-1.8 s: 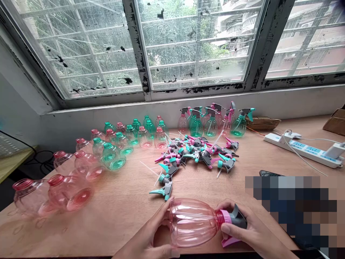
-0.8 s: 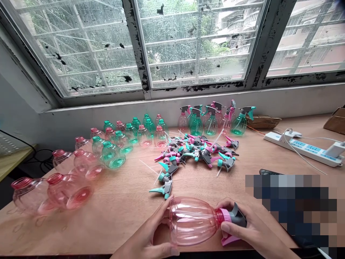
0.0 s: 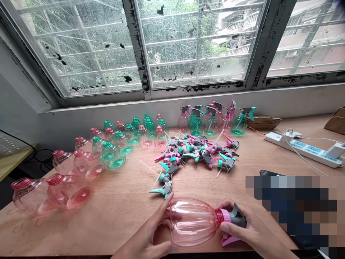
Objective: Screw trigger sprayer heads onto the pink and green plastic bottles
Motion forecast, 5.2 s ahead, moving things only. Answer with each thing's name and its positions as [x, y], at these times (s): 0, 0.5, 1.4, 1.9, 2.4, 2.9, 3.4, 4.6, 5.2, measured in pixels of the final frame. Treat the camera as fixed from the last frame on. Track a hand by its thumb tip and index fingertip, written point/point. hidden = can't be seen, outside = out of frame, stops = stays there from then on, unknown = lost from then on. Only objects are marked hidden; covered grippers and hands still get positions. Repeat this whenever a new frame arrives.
pink plastic bottle: [193, 222] [193, 222] [194, 221] [192, 219] [192, 215] [193, 216] [193, 215] [197, 204] [196, 208]
pink and grey trigger sprayer head: [234, 219] [234, 218] [235, 218] [233, 215] [233, 215] [234, 215] [235, 216] [237, 211] [237, 213]
left hand: [174, 248]/[172, 196] [175, 256]/[173, 198] [172, 243]/[171, 196] [174, 246]/[170, 195] [183, 241]/[172, 191] [179, 246]/[172, 192] [180, 242]/[172, 189] [189, 222]/[177, 189] [194, 229]/[174, 188]
right hand: [219, 223]/[217, 216] [219, 222]/[217, 216] [218, 221]/[217, 216] [215, 216]/[216, 215] [216, 216]/[216, 214] [218, 217]/[217, 214] [218, 217]/[216, 214] [221, 209]/[220, 206] [219, 213]/[218, 210]

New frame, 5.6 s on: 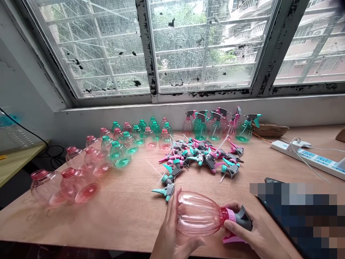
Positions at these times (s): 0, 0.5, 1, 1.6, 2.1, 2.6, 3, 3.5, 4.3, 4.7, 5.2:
left hand: [200, 241]/[177, 189] [201, 242]/[176, 188] [199, 241]/[173, 189] [200, 244]/[175, 189] [198, 232]/[177, 189] [199, 234]/[178, 189] [199, 234]/[179, 189] [196, 235]/[176, 189] [197, 229]/[178, 189] [195, 237]/[175, 189] [200, 243]/[176, 189]
right hand: [223, 220]/[221, 216] [223, 221]/[220, 215] [224, 221]/[221, 216] [224, 220]/[221, 217] [223, 219]/[221, 215] [223, 218]/[221, 216] [224, 218]/[221, 216] [224, 220]/[222, 215] [225, 214]/[223, 212] [226, 211]/[224, 209] [224, 218]/[221, 214]

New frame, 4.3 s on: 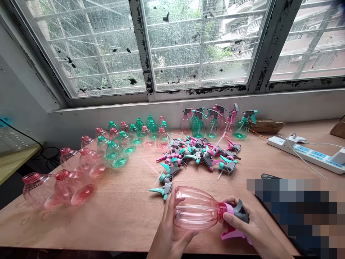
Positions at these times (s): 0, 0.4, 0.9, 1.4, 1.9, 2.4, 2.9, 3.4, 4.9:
left hand: [195, 227]/[175, 188] [192, 235]/[172, 189] [197, 242]/[173, 188] [197, 240]/[172, 189] [197, 237]/[174, 188] [195, 237]/[174, 189] [195, 237]/[174, 188] [193, 240]/[170, 188] [195, 231]/[174, 187]
right hand: [222, 212]/[220, 209] [223, 209]/[221, 206] [220, 216]/[218, 212] [220, 215]/[218, 211] [221, 214]/[218, 212] [220, 219]/[219, 217] [221, 215]/[219, 213] [220, 218]/[218, 216] [219, 215]/[219, 216]

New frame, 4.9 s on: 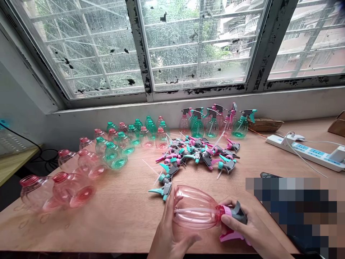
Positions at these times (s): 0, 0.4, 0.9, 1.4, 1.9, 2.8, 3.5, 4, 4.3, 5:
pink plastic bottle: [195, 208] [197, 209] [198, 213] [195, 215] [195, 216] [194, 218] [199, 225] [183, 125] [180, 126] [182, 129]
pink and grey trigger sprayer head: [236, 215] [238, 215] [238, 217] [237, 220] [237, 219] [237, 219] [237, 214] [199, 116] [182, 115] [183, 119]
left hand: [195, 232]/[174, 188] [190, 223]/[176, 189] [193, 232]/[175, 190] [194, 244]/[175, 190] [198, 249]/[173, 190] [188, 249]/[172, 190] [198, 246]/[180, 205] [193, 226]/[173, 193] [193, 228]/[175, 193] [195, 230]/[181, 196]
right hand: [219, 215]/[219, 216] [221, 213]/[222, 220] [222, 211]/[223, 222] [219, 233]/[218, 214] [219, 229]/[220, 218] [219, 229]/[221, 215] [223, 215]/[223, 213] [194, 123]/[198, 119] [181, 122]/[181, 117] [183, 127]/[183, 123]

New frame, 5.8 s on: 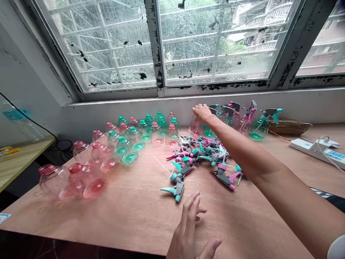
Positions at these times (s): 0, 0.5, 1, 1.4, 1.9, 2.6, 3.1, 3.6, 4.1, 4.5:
pink plastic bottle: [172, 137] [172, 137] [172, 136] [193, 160] [197, 206] [190, 193] [186, 190] [189, 195] [200, 200] [208, 206]
pink and grey trigger sprayer head: [224, 178] [224, 178] [224, 178] [224, 178] [224, 178] [225, 184] [319, 215] [278, 222] [248, 220] [260, 223]
left hand: [216, 241]/[199, 198] [217, 243]/[200, 199] [215, 239]/[199, 198] [186, 236]/[188, 188] [186, 201]/[183, 188] [179, 196]/[180, 181] [173, 195]/[177, 181] [177, 198]/[174, 182] [196, 214]/[182, 185] [210, 223]/[187, 187]
right hand: [193, 117]/[192, 112] [190, 116]/[189, 111] [167, 129]/[165, 125] [216, 161]/[211, 155] [235, 249]/[221, 202] [227, 194]/[227, 177] outside/[320, 214] [307, 206]/[268, 205] [244, 221]/[232, 211] [242, 220]/[238, 211]

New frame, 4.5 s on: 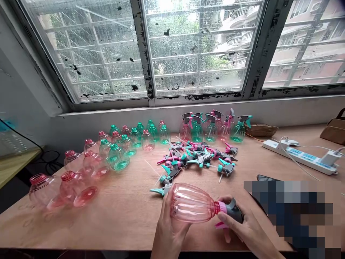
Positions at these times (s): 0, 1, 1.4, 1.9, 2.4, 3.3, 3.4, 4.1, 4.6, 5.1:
pink and grey trigger sprayer head: [231, 212] [233, 212] [233, 212] [234, 210] [234, 210] [235, 212] [235, 212] [235, 212] [235, 212] [237, 217]
left hand: [192, 217]/[174, 187] [198, 231]/[175, 189] [192, 223]/[174, 189] [195, 227]/[175, 189] [193, 220]/[176, 188] [199, 234]/[175, 189] [193, 227]/[175, 189] [197, 228]/[174, 188] [195, 225]/[175, 189] [196, 230]/[174, 189]

